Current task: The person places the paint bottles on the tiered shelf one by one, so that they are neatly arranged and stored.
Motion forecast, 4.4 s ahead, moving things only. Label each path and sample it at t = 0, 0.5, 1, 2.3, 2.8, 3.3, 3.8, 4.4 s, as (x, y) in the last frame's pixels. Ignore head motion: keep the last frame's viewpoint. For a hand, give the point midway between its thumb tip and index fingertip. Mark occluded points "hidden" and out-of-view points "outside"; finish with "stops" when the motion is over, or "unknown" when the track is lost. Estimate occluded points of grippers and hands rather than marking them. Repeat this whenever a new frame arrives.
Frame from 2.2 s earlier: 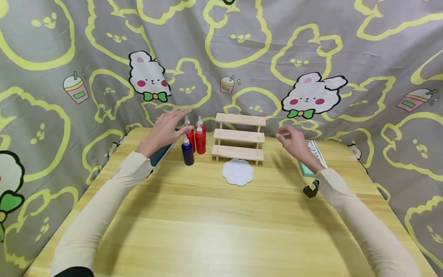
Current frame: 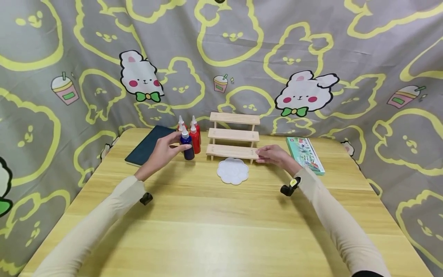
blue paint bottle: (187, 147) (200, 141) (202, 124) (216, 114) (220, 107) (223, 106) (225, 106) (247, 108)
left hand: (188, 140) (200, 133) (202, 113) (218, 103) (221, 96) (225, 96) (227, 96) (251, 98)
right hand: (256, 154) (257, 153) (259, 152) (257, 137) (258, 137) (256, 136) stops

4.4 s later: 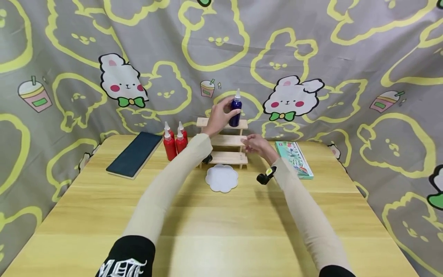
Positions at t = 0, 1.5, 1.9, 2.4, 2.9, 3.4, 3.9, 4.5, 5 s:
left hand: (239, 103) (233, 105) (228, 109) (212, 116) (185, 129) (168, 131) (168, 142) (169, 138) (163, 130)

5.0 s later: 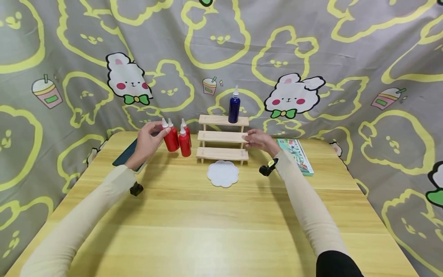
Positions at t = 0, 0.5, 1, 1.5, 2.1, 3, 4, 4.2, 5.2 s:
red paint bottle: (170, 138) (175, 108) (191, 99) (213, 109) (217, 108) stops
left hand: (167, 126) (172, 93) (192, 81) (214, 93) (220, 93) (219, 94) (216, 93) (211, 99) (188, 129)

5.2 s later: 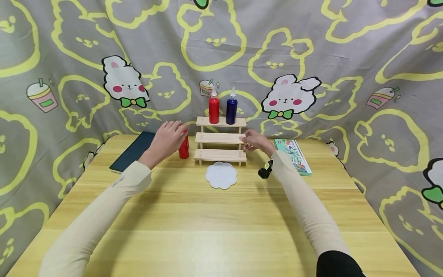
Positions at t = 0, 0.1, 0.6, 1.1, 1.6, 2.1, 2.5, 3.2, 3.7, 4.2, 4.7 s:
red paint bottle: (183, 147) (183, 147) (184, 147) (186, 149) (182, 148) (193, 130) (208, 130) (224, 129) (226, 128) (230, 128) (230, 128)
left hand: (186, 131) (185, 133) (185, 139) (187, 145) (183, 141) (193, 124) (211, 122) (228, 124) (227, 124) (231, 122) (232, 123)

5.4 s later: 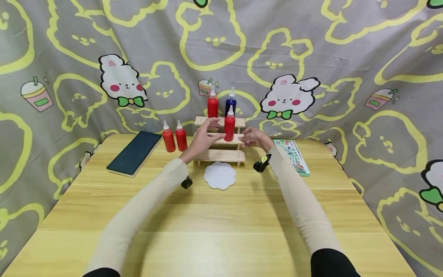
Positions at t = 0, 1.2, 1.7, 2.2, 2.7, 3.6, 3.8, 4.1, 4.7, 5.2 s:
red paint bottle: (168, 139) (168, 139) (170, 139) (168, 139) (168, 140) (171, 144) (171, 147) (171, 140) (191, 136) (202, 130)
left hand: (223, 126) (176, 119) (168, 123) (166, 130) (166, 133) (169, 137) (169, 139) (169, 134) (191, 128) (204, 122)

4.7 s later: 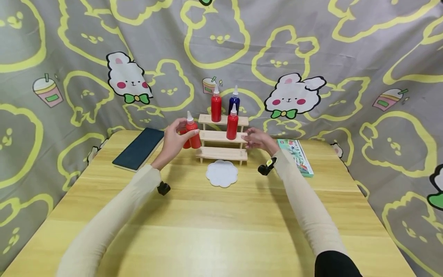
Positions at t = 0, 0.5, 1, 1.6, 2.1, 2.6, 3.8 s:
red paint bottle: (193, 134) (204, 128) (212, 125) stops
left hand: (194, 126) (207, 120) (214, 115) (215, 115) (218, 117) (216, 119) (189, 109)

